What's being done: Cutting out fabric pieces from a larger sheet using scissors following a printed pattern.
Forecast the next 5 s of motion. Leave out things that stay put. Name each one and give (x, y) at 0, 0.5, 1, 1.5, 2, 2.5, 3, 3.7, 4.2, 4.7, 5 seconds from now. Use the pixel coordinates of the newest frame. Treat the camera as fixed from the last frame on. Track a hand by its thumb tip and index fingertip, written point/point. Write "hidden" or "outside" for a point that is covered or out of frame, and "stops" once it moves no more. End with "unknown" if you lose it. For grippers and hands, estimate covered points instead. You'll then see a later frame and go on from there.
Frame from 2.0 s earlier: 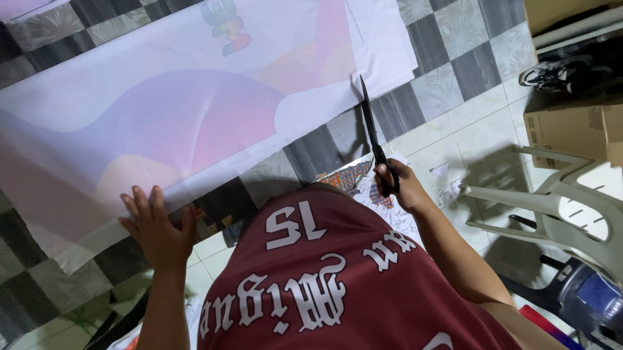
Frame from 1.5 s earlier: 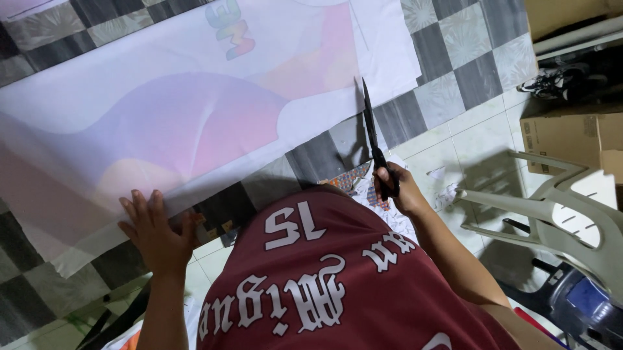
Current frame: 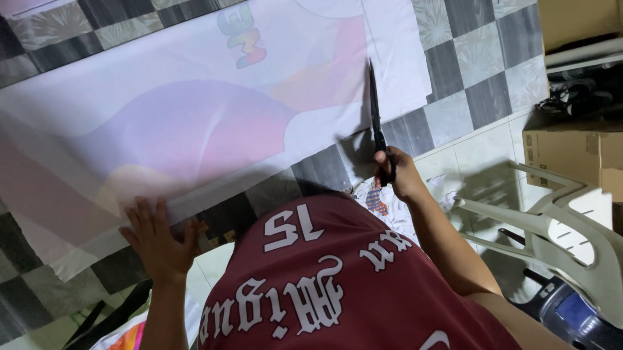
large black-handled scissors: (378, 128) (374, 108) (376, 107) (374, 98) (374, 80) (374, 75) (371, 49) (377, 38) (390, 32) (440, 227) (456, 304)
white fabric strip: (397, 53) (397, 53) (397, 53) (397, 53) (397, 53) (397, 53) (397, 53) (397, 53) (390, 69) hidden hidden
left hand: (190, 219)/(159, 197) (190, 219)/(160, 197) (190, 219)/(159, 196) (189, 220)/(159, 197) (189, 222)/(159, 198) (189, 220)/(159, 198) (189, 221)/(158, 198) (191, 222)/(160, 202) (183, 226)/(155, 210) (184, 236)/(168, 217) (233, 224)/(224, 208)
right hand: (373, 150)/(375, 160) (371, 127)/(372, 138) (377, 122)/(372, 138) (373, 119)/(376, 132) (374, 95)/(374, 117) (372, 93)/(376, 109) (366, 63)/(371, 83) (365, 52)/(375, 71) (402, 77)/(411, 60) (436, 249)/(442, 247) (438, 266)/(446, 264)

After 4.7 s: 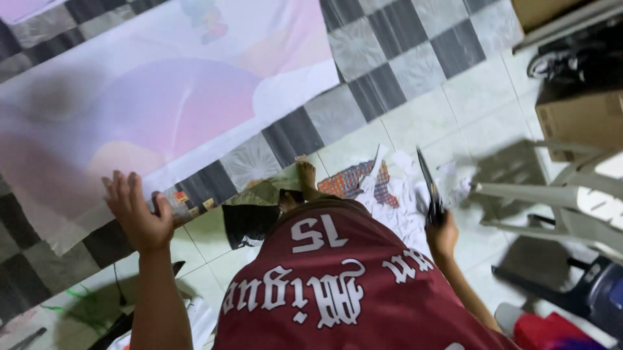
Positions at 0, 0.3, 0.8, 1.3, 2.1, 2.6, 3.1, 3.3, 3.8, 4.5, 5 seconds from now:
large black-handled scissors: (432, 192) (465, 277) (552, 128) (495, 56) outside outside outside outside outside outside outside
left hand: (154, 197)/(135, 175) (193, 175)/(178, 155) outside outside (345, 68)/(333, 67) (342, 67)/(335, 65) (342, 68)/(334, 65) (341, 68)/(334, 64) (342, 66)/(335, 63) (342, 66)/(329, 64) (356, 66)/(335, 67)
right hand: (430, 216)/(437, 213) (441, 239)/(450, 237) (518, 156)/(532, 157) (491, 78)/(497, 69) outside outside outside outside outside outside outside

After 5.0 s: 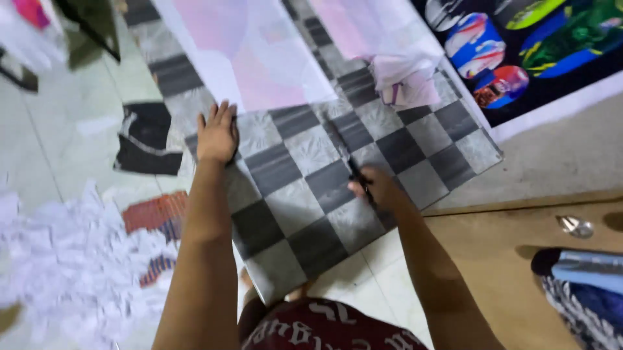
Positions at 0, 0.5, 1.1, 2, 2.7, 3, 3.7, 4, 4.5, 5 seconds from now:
large black-handled scissors: (350, 163) (301, 86) (339, 145) (416, 248) (411, 254) (409, 251) (387, 234) (386, 235) (383, 235) (380, 224)
pastel printed fabric sheet: (238, 37) (238, 37) (270, 77) (346, 194) stops
left hand: (236, 128)/(235, 111) (244, 129)/(236, 109) (286, 202)/(274, 181) (319, 252)/(307, 230) stops
right hand: (348, 186)/(360, 190) (315, 110)/(319, 93) (362, 171)/(363, 155) (436, 273)/(429, 269) (423, 271)/(421, 281) (417, 265)/(416, 277) (391, 249)/(390, 257) (387, 250)/(387, 260) (384, 249)/(382, 259) (380, 240)/(378, 249)

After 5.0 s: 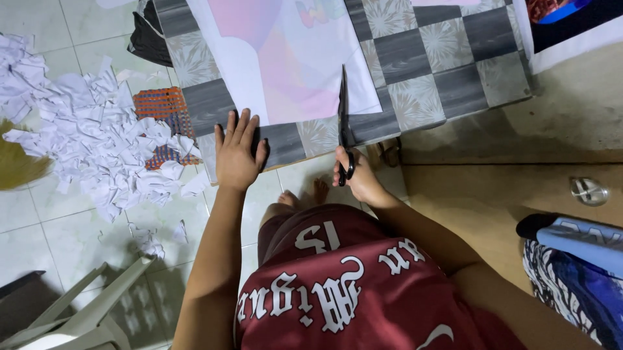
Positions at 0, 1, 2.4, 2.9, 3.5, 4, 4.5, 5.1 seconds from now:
large black-handled scissors: (344, 133) (329, 129) (322, 104) (321, 100) (319, 99) (317, 99) (319, 100) (322, 89)
right hand: (338, 148)/(337, 161) (322, 138)/(318, 153) (316, 112)/(306, 129) (314, 109)/(303, 125) (311, 105)/(302, 122) (308, 106)/(298, 121) (306, 106)/(300, 121) (313, 93)/(304, 109)

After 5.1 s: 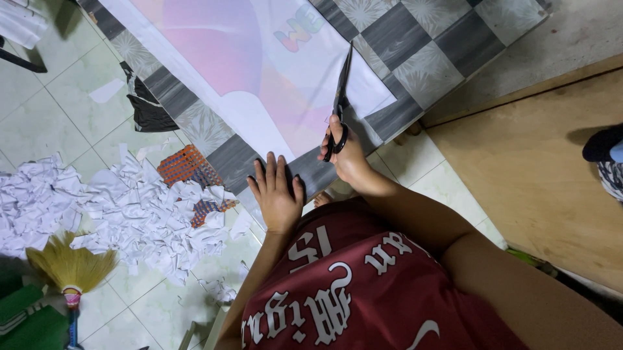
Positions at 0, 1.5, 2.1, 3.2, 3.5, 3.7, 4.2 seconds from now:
large black-handled scissors: (339, 107) (570, 117) (595, 117) (580, 112) (565, 105) (553, 82) (450, 17)
left hand: (296, 179)/(281, 157) (251, 313)/(232, 316) (421, 192)/(412, 184) (447, 181)/(431, 188) (479, 163)/(466, 150) outside (554, 153)/(545, 125)
right hand: (332, 115)/(327, 132) (562, 148)/(556, 148) (584, 150)/(583, 149) (575, 143)/(577, 142) (560, 141)/(564, 136) (555, 114)/(555, 110) (448, 55)/(452, 56)

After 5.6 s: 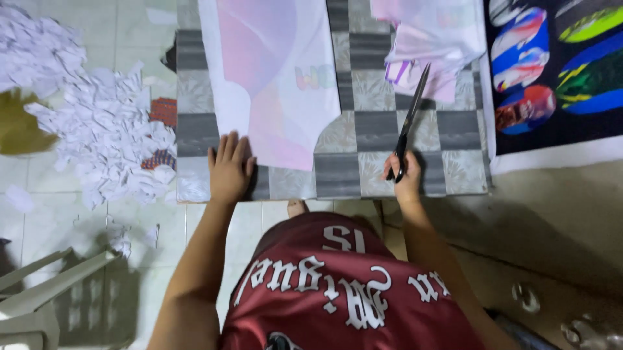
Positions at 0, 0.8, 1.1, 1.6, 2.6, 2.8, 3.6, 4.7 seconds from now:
large black-handled scissors: (406, 129) (351, 195) (298, 217) (258, 204) (244, 195) (238, 190) (237, 173) (223, 142)
left hand: (255, 159)/(246, 138) (237, 164)/(236, 150) (226, 156)/(226, 149) (217, 147)/(214, 147) (222, 149)/(219, 147) (222, 149)/(219, 147) (220, 149)/(217, 148) (219, 150)/(214, 149)
right hand: (392, 153)/(391, 158) (352, 215)/(354, 220) (308, 245)/(309, 237) (254, 228)/(258, 230) (234, 216)/(240, 217) (227, 213)/(231, 220) (221, 196)/(229, 202) (214, 160)/(217, 178)

